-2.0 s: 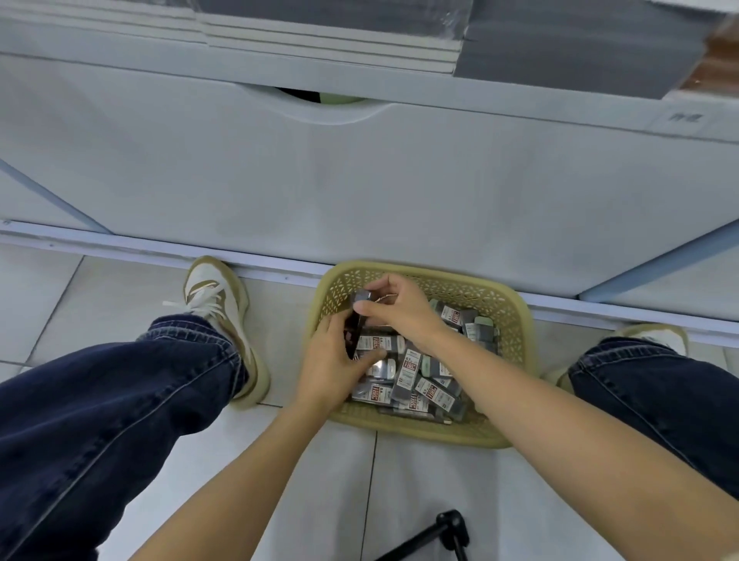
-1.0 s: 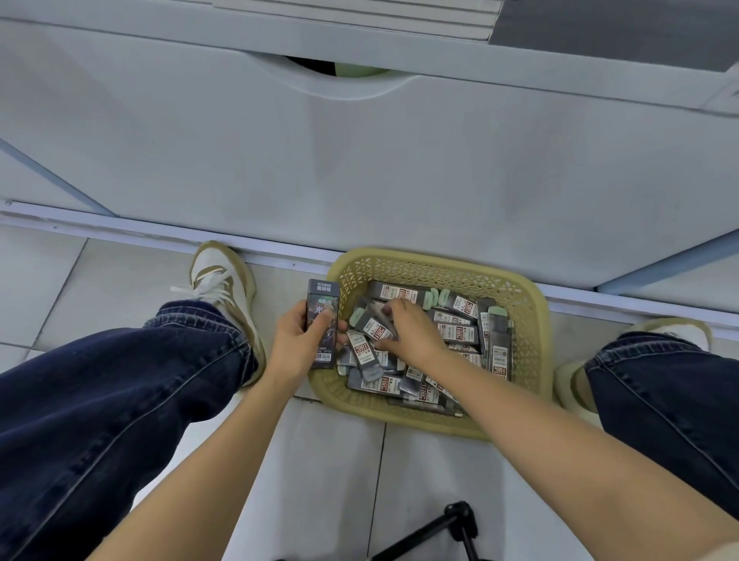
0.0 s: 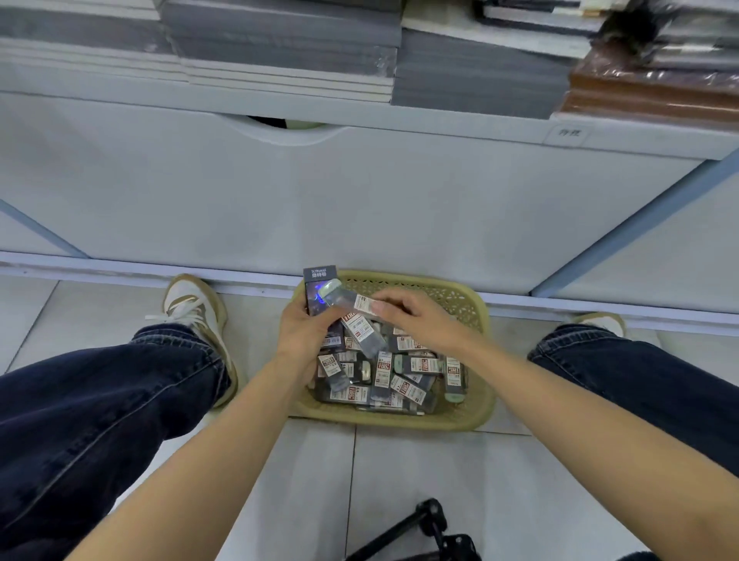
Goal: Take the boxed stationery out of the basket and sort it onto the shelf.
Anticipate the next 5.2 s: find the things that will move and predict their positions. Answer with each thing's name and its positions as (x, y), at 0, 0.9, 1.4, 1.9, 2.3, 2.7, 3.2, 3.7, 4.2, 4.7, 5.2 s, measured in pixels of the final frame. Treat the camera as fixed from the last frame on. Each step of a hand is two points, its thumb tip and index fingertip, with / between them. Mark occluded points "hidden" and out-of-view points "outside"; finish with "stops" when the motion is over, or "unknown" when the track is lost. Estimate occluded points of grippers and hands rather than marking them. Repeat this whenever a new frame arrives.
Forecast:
dark holographic Ultraman lead box: (322, 301) (358, 222) hidden hidden hidden hidden hidden hidden hidden hidden hidden
beige-capped pencil lead case: (356, 302) (443, 232) hidden hidden hidden outside stops
green-capped pencil lead case: (361, 330) (396, 246) hidden hidden hidden hidden hidden hidden hidden hidden hidden
left hand: (351, 305)/(340, 293) (410, 219)/(395, 201) unknown
right hand: (369, 303)/(360, 312) (453, 203)/(442, 177) unknown

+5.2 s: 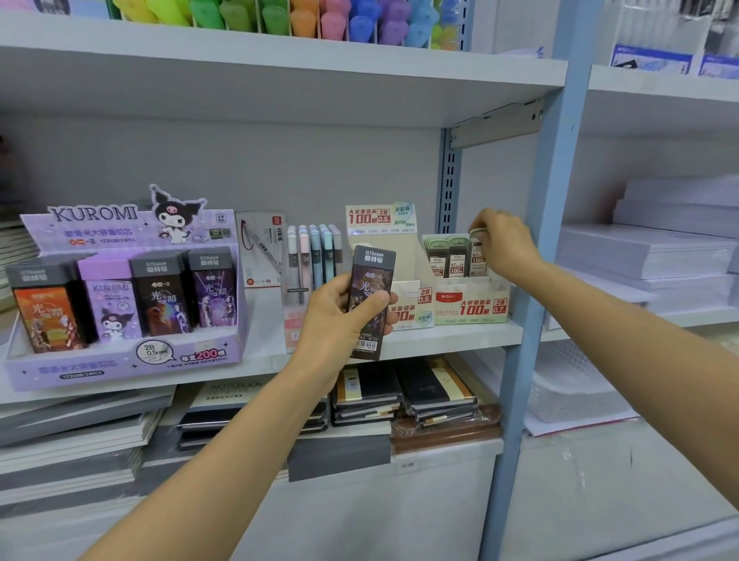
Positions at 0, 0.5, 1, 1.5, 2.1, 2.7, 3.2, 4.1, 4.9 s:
dark holographic Ultraman lead box: (369, 301) (363, 305) (305, 309) (213, 283) (225, 289) (216, 294) hidden hidden hidden
left hand: (386, 292)/(381, 273) (382, 295)/(375, 276) (311, 305)/(301, 288) (171, 393)/(167, 330) (165, 399)/(168, 332) (168, 400)/(160, 331) outside outside outside
right hand: (485, 230)/(477, 226) (475, 227)/(471, 220) (304, 262)/(295, 248) (205, 248)/(206, 240) (206, 256)/(204, 247) (203, 289)/(197, 253) outside outside outside

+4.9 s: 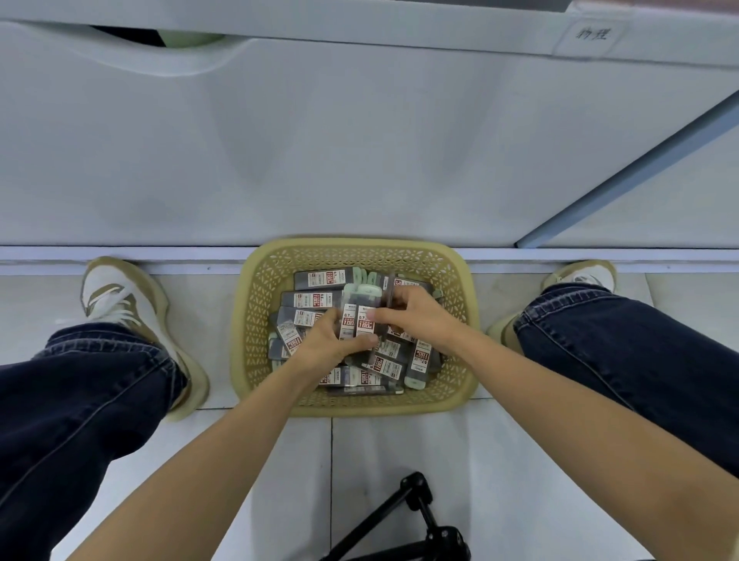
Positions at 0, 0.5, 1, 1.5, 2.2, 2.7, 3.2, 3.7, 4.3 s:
pair of green-capped lead cases: hidden hidden hidden (419, 358) (383, 310) (399, 287) outside hidden hidden
green-capped pencil lead case: (349, 315) (344, 315) (332, 301) (311, 305) (333, 303) (356, 271) outside hidden hidden
gray-capped pencil lead case: (367, 317) (380, 315) (372, 338) (355, 326) hidden hidden hidden hidden hidden
left hand: (379, 337)/(360, 317) (358, 320)/(358, 316) (363, 319)/(353, 317) (341, 320)/(333, 316) (365, 329)/(354, 319) (384, 313)/(376, 290) outside unknown
right hand: (365, 316)/(367, 311) (377, 312)/(376, 315) (377, 335)/(378, 324) (412, 357)/(404, 342) (383, 318)/(390, 285) (398, 266)/(397, 243) outside unknown

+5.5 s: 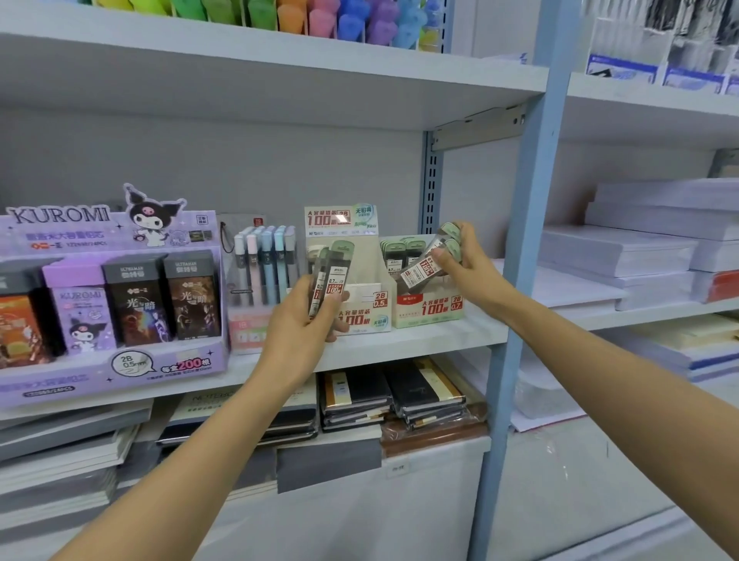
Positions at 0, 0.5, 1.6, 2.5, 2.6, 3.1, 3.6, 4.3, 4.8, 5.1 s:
pair of green-capped lead cases: (428, 261) (441, 239) (429, 247) hidden hidden hidden hidden hidden hidden hidden
green-capped pencil lead case: (336, 283) (343, 274) (347, 278) (365, 276) (370, 284) (444, 236) (426, 253) hidden hidden hidden
green-capped pencil lead case: (319, 287) (326, 277) (330, 279) (344, 278) (351, 284) (358, 281) (356, 283) (377, 276) (437, 238) (417, 250)
left hand: (335, 290)/(338, 282) (344, 281)/(349, 270) (347, 283)/(354, 273) (366, 281)/(367, 269) (372, 286)/(376, 280) (358, 275)/(373, 276) (357, 276)/(370, 279) (378, 281)/(388, 277) (370, 317)/(369, 269) (369, 322)/(370, 272)
right hand: (435, 247)/(439, 235) (448, 219)/(446, 206) (428, 230)/(422, 218) (360, 256)/(352, 242) (364, 262)/(354, 249) (445, 218)/(439, 213) (428, 243)/(425, 225) (382, 254)/(372, 251) (447, 220)/(442, 219) (426, 233)/(420, 227)

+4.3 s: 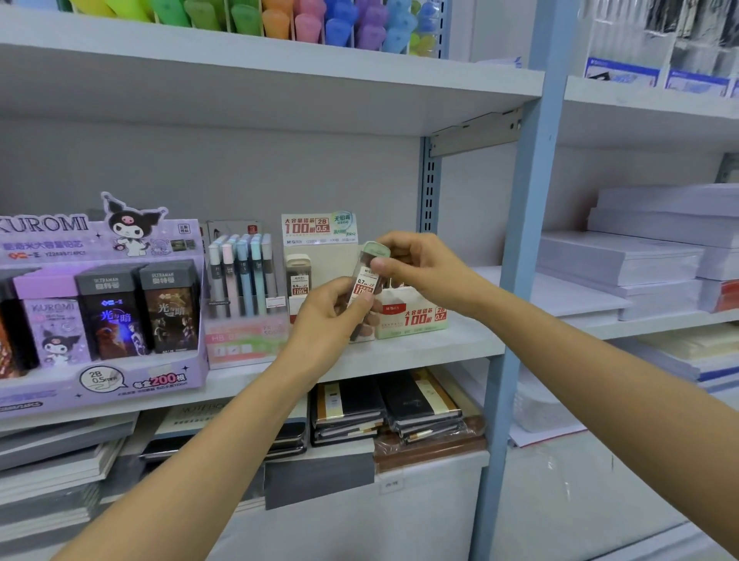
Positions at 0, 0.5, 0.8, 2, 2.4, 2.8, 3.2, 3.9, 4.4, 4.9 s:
green-capped pencil lead case: (365, 287) (430, 246) (410, 259) (388, 292) hidden hidden hidden hidden hidden hidden
left hand: (368, 291)/(379, 287) (361, 328)/(361, 278) (360, 332)/(362, 281) (337, 427)/(342, 416) outside outside outside outside outside outside
right hand: (372, 263)/(362, 260) (441, 228)/(436, 226) (420, 241)/(414, 235) (374, 351)/(369, 354) outside outside outside outside outside outside

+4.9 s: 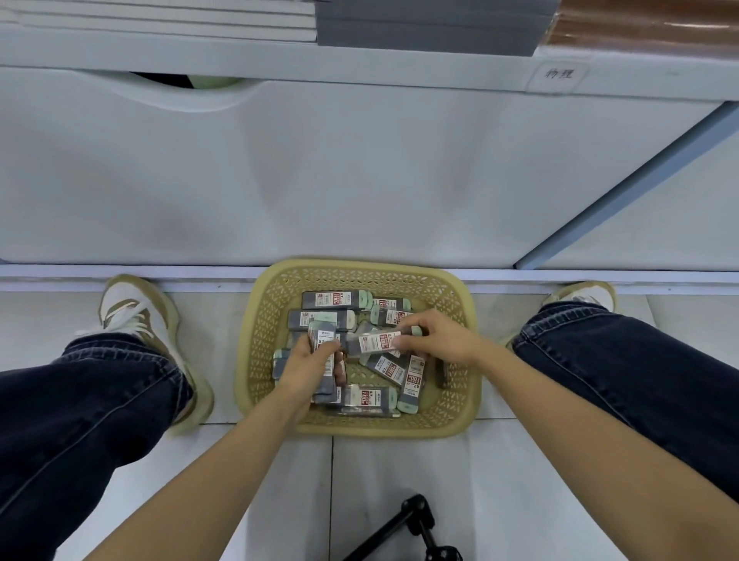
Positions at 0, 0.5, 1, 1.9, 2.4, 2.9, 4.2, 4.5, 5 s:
pair of green-capped lead cases: (380, 342) (378, 365) (368, 343) hidden hidden hidden hidden hidden hidden
green-capped pencil lead case: (323, 359) (341, 359) (350, 334) hidden hidden hidden hidden hidden hidden
left hand: (337, 343)/(333, 344) (364, 360)/(358, 352) (359, 332)/(367, 333) unknown
right hand: (390, 340)/(393, 346) (388, 363)/(388, 360) (375, 330)/(374, 316) unknown

